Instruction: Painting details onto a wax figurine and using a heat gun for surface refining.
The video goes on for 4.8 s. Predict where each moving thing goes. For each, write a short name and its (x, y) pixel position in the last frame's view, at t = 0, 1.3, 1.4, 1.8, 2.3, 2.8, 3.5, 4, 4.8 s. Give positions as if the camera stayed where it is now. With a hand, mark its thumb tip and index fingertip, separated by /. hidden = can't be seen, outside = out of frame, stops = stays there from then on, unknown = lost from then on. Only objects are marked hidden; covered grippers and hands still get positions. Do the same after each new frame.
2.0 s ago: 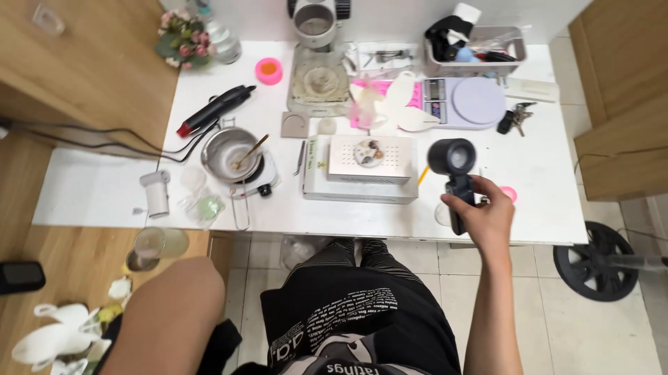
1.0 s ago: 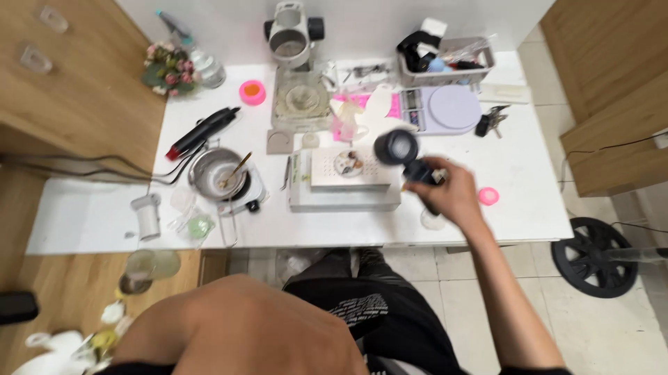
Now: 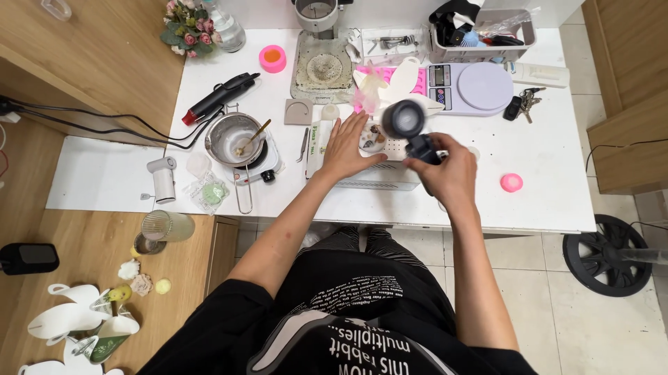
dark handheld folding fan: (413, 136) (424, 140) (414, 146) (421, 141) (414, 152) (417, 150) (429, 145) (427, 148) (433, 144)
right hand: (408, 160)/(432, 141) (411, 167)/(433, 149) (409, 168)/(430, 150) (409, 170)/(429, 149) (406, 178)/(426, 154) (411, 173)/(433, 151) (418, 172)/(439, 151) (417, 175)/(439, 152) (421, 173)/(444, 149)

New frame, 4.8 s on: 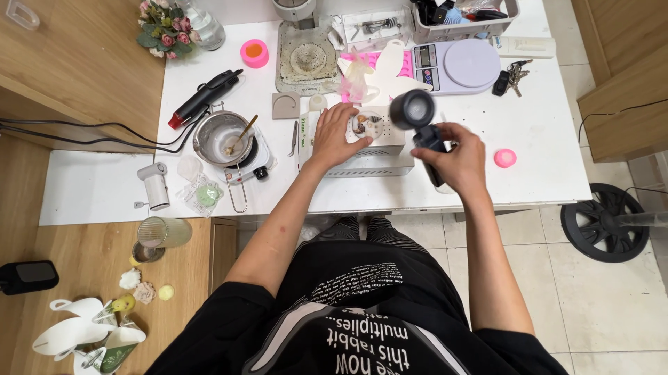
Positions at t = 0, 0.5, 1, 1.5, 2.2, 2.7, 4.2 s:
dark handheld folding fan: (422, 127) (419, 129) (415, 133) (414, 132) (413, 130) (419, 132) (433, 154)
right hand: (411, 157)/(433, 131) (411, 159)/(432, 133) (410, 163)/(430, 134) (410, 161)/(431, 132) (409, 155)/(430, 132) (412, 156)/(430, 136) (426, 173)/(427, 158)

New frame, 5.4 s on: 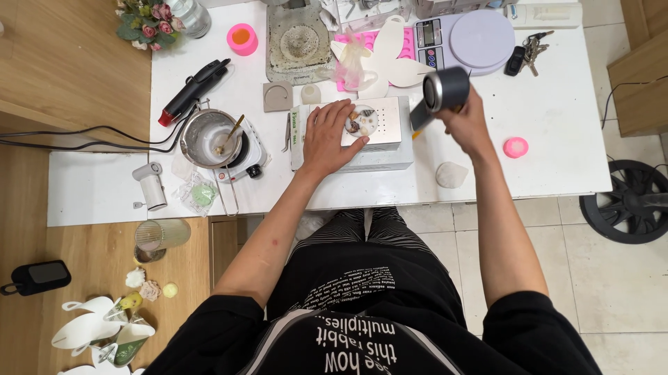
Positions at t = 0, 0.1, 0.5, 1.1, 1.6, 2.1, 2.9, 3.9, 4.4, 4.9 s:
dark handheld folding fan: (439, 96) (436, 86) (407, 95) (378, 104) (360, 106) (354, 111) stops
round white wax piece with shell decorations: (361, 120) (361, 121) (362, 123) (362, 136) (349, 160) (351, 148) stops
wooden-handled needle tool: hidden hidden hidden hidden hidden (394, 132) (406, 134) (386, 144) (386, 148) (387, 135)
left hand: (366, 140)/(352, 107) (365, 141)/(352, 107) (367, 142)/(352, 107) (369, 155)/(354, 119) (361, 175)/(341, 145) (355, 167)/(341, 133) (359, 166)/(345, 145) stops
right hand: (432, 111)/(441, 88) (426, 99)/(435, 87) (408, 103)/(409, 89) (380, 108)/(386, 99) (365, 119)/(365, 94) (390, 147)/(392, 111) (399, 128)/(376, 129) (375, 139)/(378, 143) (375, 142)/(378, 145) (376, 129)/(377, 135)

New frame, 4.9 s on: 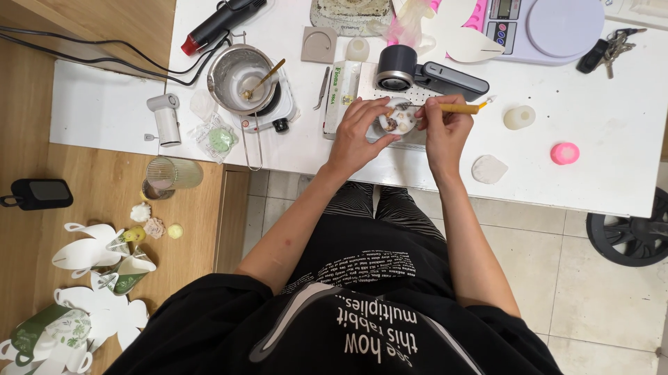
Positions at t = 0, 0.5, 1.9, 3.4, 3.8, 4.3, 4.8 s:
wooden-handled needle tool: (443, 107) (435, 106) (429, 113) (425, 114) (437, 115) stops
right hand: (432, 98)/(430, 104) (422, 98)/(423, 104) (417, 103)/(419, 112) (415, 104)/(417, 113) (429, 105)/(430, 112) stops

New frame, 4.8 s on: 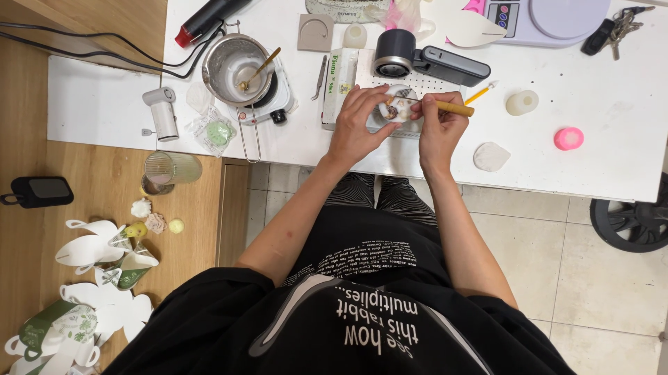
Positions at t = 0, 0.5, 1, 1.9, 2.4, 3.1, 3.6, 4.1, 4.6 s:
left hand: (398, 125)/(389, 100) (398, 125)/(389, 100) (398, 126)/(390, 99) (398, 126)/(390, 99) (399, 125)/(389, 98) (400, 126)/(390, 99) (399, 126)/(389, 99) (392, 109)/(387, 88) (375, 99)/(376, 93)

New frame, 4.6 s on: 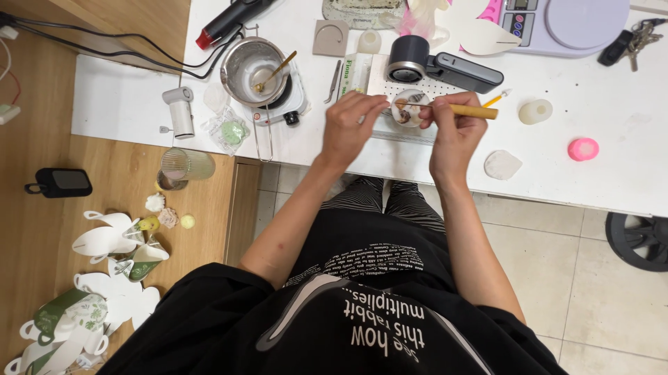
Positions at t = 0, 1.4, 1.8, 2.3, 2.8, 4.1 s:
wooden-handled needle tool: (453, 108) (482, 120) (476, 120) (452, 123) stops
left hand: (384, 105)/(385, 99) (296, 127)/(300, 128) (283, 122)/(295, 122) (326, 111)/(333, 123) (411, 131)/(404, 102) (414, 129)/(407, 101)
right hand: (439, 98)/(441, 105) (477, 108)/(477, 112) (468, 111)/(468, 114) (442, 111)/(444, 117) stops

